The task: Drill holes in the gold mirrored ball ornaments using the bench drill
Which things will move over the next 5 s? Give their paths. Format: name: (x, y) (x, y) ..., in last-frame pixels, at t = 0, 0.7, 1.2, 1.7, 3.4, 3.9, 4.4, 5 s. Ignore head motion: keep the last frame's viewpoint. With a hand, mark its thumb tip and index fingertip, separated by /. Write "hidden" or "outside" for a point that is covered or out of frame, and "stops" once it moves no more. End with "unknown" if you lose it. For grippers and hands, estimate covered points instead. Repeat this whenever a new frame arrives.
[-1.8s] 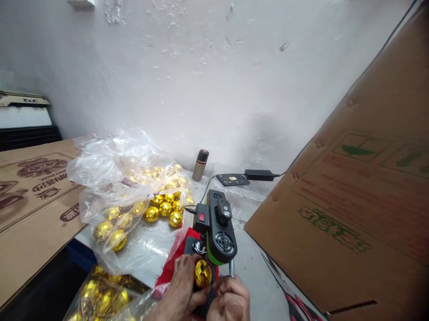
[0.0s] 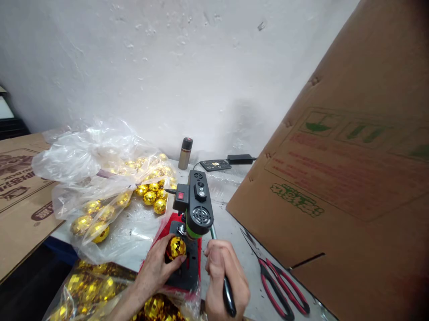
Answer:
gold mirrored ball ornament: (176, 248) (175, 246) (183, 251) (184, 253) (185, 250) hidden hidden hidden
gold mirrored ball ornament: (160, 206) (160, 206) (160, 206) (160, 206) (160, 206) (160, 206) (163, 203) (180, 250)
drill lever with black grip: (221, 267) (221, 267) (222, 268) (217, 267) (211, 266) hidden hidden (221, 268)
left hand: (181, 254)/(175, 235) (178, 251)/(174, 235) (184, 260)/(183, 241) (187, 264)/(185, 245) (189, 264)/(188, 242) (172, 278)/(171, 254) (169, 204)/(165, 196) (184, 258)/(178, 238)
right hand: (216, 250)/(203, 264) (215, 253)/(203, 270) (216, 252)/(204, 271) (214, 258)/(199, 276) (209, 263)/(196, 280) unknown

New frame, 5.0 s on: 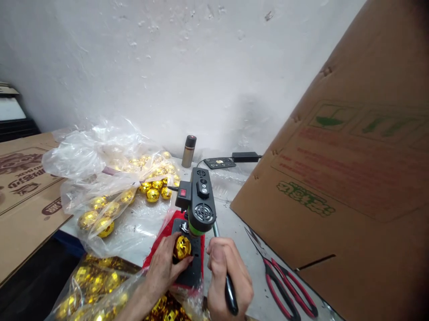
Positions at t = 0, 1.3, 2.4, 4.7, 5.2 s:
left hand: (187, 254)/(181, 235) (190, 261)/(189, 244) (190, 260)/(189, 241) unknown
right hand: (218, 249)/(207, 264) (215, 257)/(202, 275) (215, 257)/(201, 274) (212, 250)/(205, 269) unknown

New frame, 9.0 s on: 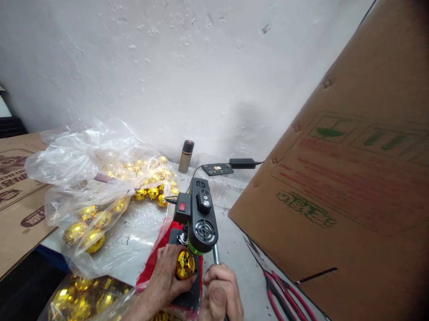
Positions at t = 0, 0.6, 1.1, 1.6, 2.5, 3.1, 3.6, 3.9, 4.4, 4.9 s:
gold mirrored ball ornament: (93, 241) (93, 241) (93, 241) (87, 232) (169, 256) (178, 257) (184, 264) stops
drill lever with black grip: (221, 285) (219, 297) (224, 290) (224, 290) (233, 289) (231, 294) (232, 294) (226, 293) (222, 293) (221, 292)
left hand: (188, 275)/(185, 258) (189, 270)/(186, 248) (144, 307)/(148, 282) (96, 236)/(101, 221) (172, 254)/(164, 236) (183, 264)/(177, 243) (190, 273)/(185, 248) (190, 271)/(186, 251) stops
right hand: (221, 281)/(202, 297) (218, 279)/(203, 296) (216, 268)/(204, 283) (215, 270)/(204, 284) (222, 262)/(214, 290) (221, 269)/(210, 289) (222, 271)/(211, 288) (219, 276)/(207, 292) (218, 282)/(202, 296) (216, 281)/(202, 296)

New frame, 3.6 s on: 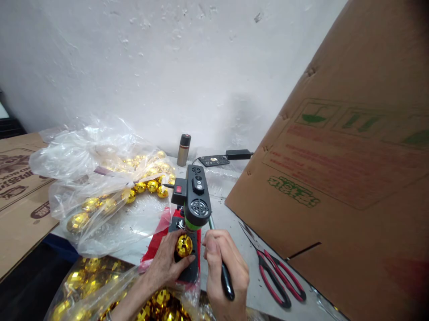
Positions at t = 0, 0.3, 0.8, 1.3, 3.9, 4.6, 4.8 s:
gold mirrored ball ornament: (129, 195) (129, 195) (129, 195) (129, 195) (137, 201) (176, 241) (181, 245)
left hand: (189, 253)/(185, 233) (189, 252)/(185, 235) (190, 253)/(186, 237) (190, 253)/(187, 235) (142, 198)/(139, 194) (180, 252)/(179, 232) (184, 255)/(184, 235)
right hand: (212, 240)/(203, 253) (211, 245)/(201, 258) (211, 251)/(197, 264) (209, 252)/(197, 265) (210, 239)/(199, 256) (211, 243)/(201, 257) (211, 244)/(200, 258)

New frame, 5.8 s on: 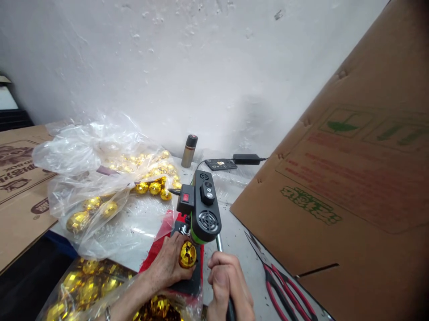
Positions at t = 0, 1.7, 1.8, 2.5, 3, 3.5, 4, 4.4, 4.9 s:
gold mirrored ball ornament: hidden (187, 253) (187, 253) (176, 273) hidden hidden hidden hidden hidden
gold mirrored ball ornament: (166, 193) (166, 193) (166, 193) (166, 193) (165, 193) (159, 205) (175, 252) (181, 256) (187, 253)
drill lever with black grip: (225, 276) (220, 280) (218, 279) (235, 276) (233, 278) (232, 280) stops
right hand: (220, 264)/(207, 288) (217, 269)/(203, 281) (215, 272)/(202, 282) (226, 251)/(215, 276) unknown

